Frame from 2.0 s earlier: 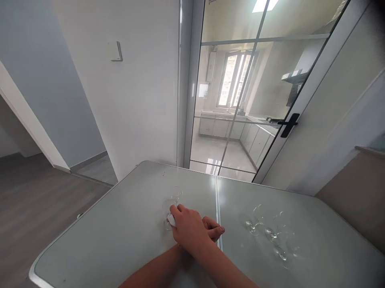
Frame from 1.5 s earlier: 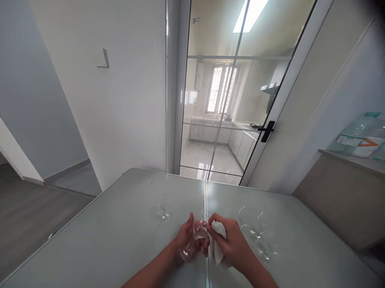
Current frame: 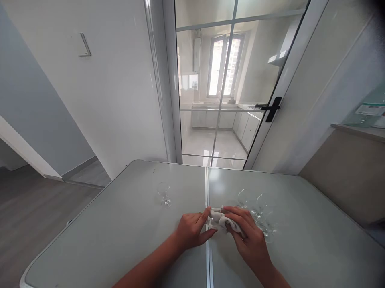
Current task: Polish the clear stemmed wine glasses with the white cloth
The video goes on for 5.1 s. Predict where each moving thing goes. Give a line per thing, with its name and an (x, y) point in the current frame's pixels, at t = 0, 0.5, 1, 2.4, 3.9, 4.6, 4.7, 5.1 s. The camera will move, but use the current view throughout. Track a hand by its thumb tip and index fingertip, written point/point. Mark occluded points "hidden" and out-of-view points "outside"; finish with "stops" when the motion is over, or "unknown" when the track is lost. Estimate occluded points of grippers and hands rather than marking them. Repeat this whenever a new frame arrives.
white cloth: (225, 222) (219, 226) (221, 235) (223, 228) (216, 223) (222, 216) (211, 223) (227, 221)
clear stemmed wine glass: (214, 222) (215, 225) (216, 233) (218, 228) (214, 226) (213, 215) (211, 224) (223, 235)
left hand: (214, 230)/(212, 207) (214, 229)/(215, 213) (220, 246)/(223, 233) (221, 237)/(218, 226) (212, 231)/(210, 231) (208, 221)/(204, 222) (208, 224)/(206, 225) (219, 241)/(209, 242)
right hand: (231, 224)/(225, 218) (229, 224)/(219, 214) (232, 235)/(218, 224) (230, 214)/(225, 209) (222, 236)/(213, 230) (232, 222)/(224, 220) (221, 231)/(214, 228) (231, 208)/(225, 216)

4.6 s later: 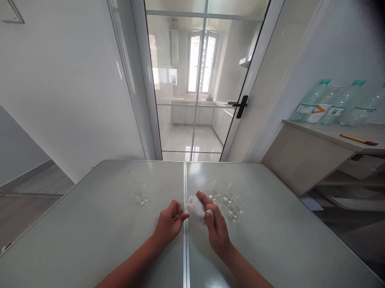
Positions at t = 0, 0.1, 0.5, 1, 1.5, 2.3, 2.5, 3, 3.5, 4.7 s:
white cloth: (196, 207) (186, 216) (201, 212) (198, 210) (195, 212) (192, 213) (199, 222) (192, 205) (190, 224) (190, 229)
clear stemmed wine glass: (189, 208) (187, 217) (198, 225) (188, 204) (193, 220) (193, 217) (200, 228) (189, 203) (189, 205) (183, 208)
left hand: (185, 214)/(180, 216) (184, 217)/(182, 219) (195, 231)/(185, 234) (186, 210)/(174, 218) (191, 226)/(186, 232) (193, 226)/(185, 232) (196, 233)/(188, 238) (188, 211)/(185, 218) (185, 212)/(189, 214) (178, 210)/(184, 196)
right hand: (205, 212)/(198, 211) (195, 222)/(189, 220) (205, 199)/(200, 207) (205, 205)/(200, 207) (196, 207)/(194, 206) (198, 220)/(192, 215) (203, 206)/(200, 219) (198, 208)/(197, 195) (191, 213)/(189, 207) (186, 226)/(184, 220)

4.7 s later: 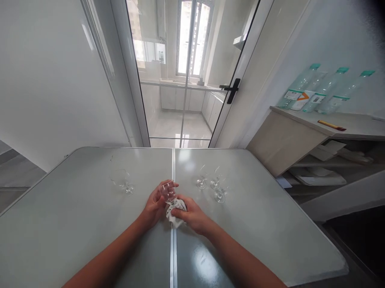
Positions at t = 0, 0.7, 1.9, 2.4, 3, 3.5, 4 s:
white cloth: (176, 213) (182, 200) (188, 194) (190, 191) (189, 192) (181, 198) hidden
clear stemmed wine glass: (169, 194) (170, 191) (167, 190) (168, 190) (168, 190) (167, 190) (178, 193)
left hand: (164, 196)/(170, 182) (168, 195)/(170, 180) (168, 198)/(164, 181) (170, 201)/(166, 182) (168, 199)/(164, 181) (169, 199)/(165, 180) (177, 203)/(174, 181)
right hand: (173, 210)/(171, 205) (181, 203)/(177, 196) (190, 186)/(188, 189) (185, 191)/(189, 199) (185, 192)/(190, 204) (188, 214)/(173, 200) (185, 217)/(176, 206)

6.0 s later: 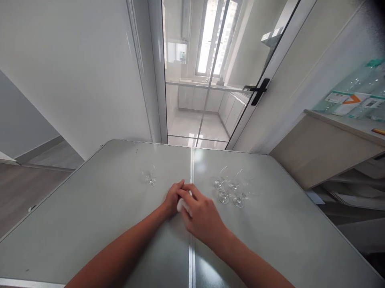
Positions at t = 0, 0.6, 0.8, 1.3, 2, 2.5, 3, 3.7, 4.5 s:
white cloth: (182, 206) (172, 188) (208, 210) (239, 254) (222, 213) (220, 223) (220, 226) (221, 217) (234, 216)
clear stemmed wine glass: (149, 175) (154, 182) (184, 196) (201, 202) (208, 218) (208, 225) (213, 222) (212, 214) (204, 209)
left hand: (184, 179)/(182, 194) (180, 177)/(186, 182) (184, 180)/(196, 192) (200, 210)/(202, 191) (206, 226)/(211, 206) (206, 238)/(214, 214) (206, 232)/(213, 214) (206, 226)/(211, 206) (204, 221)/(208, 200)
right hand: (186, 205)/(176, 191) (166, 175)/(167, 178) (200, 189)/(203, 196) (235, 234)/(233, 219) (223, 228)/(225, 216) (219, 248)/(210, 216) (240, 210)/(218, 201) (241, 221)/(229, 201) (230, 226)/(234, 209)

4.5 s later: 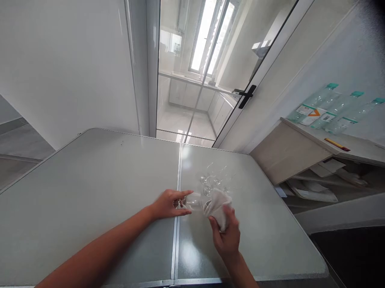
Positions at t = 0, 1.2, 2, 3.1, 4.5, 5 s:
white cloth: (217, 208) (192, 199) (188, 185) (177, 203) (177, 196) (178, 198)
clear stemmed wine glass: (191, 202) (188, 203) (184, 191) (190, 189) (177, 180) (177, 182)
left hand: (189, 214)/(194, 194) (188, 215)/(184, 210) (182, 198)/(176, 200) (180, 186)/(185, 193) (173, 181)/(178, 172) (175, 184)/(177, 172)
right hand: (213, 217)/(218, 201) (192, 200)/(190, 203) (186, 199)/(177, 189) (179, 193)/(178, 185) (177, 191)/(177, 185) (176, 193)/(176, 191)

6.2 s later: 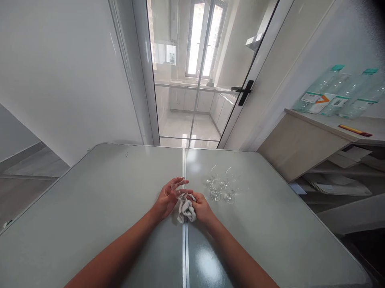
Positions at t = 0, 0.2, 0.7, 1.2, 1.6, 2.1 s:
white cloth: (186, 210) (181, 208) (191, 198) (191, 198) (192, 201) (196, 201)
clear stemmed wine glass: (179, 190) (175, 186) (175, 181) (180, 185) (179, 187) (176, 185)
left hand: (174, 191)/(181, 179) (170, 187)/(177, 176) (167, 182)/(170, 170) (177, 192)/(175, 176) (177, 193)/(177, 177) (171, 187)/(171, 173)
right hand: (184, 196)/(181, 202) (180, 202)/(177, 200) (195, 189)/(190, 188) (190, 193)/(189, 190) (188, 194)/(190, 194) (193, 193)/(194, 203)

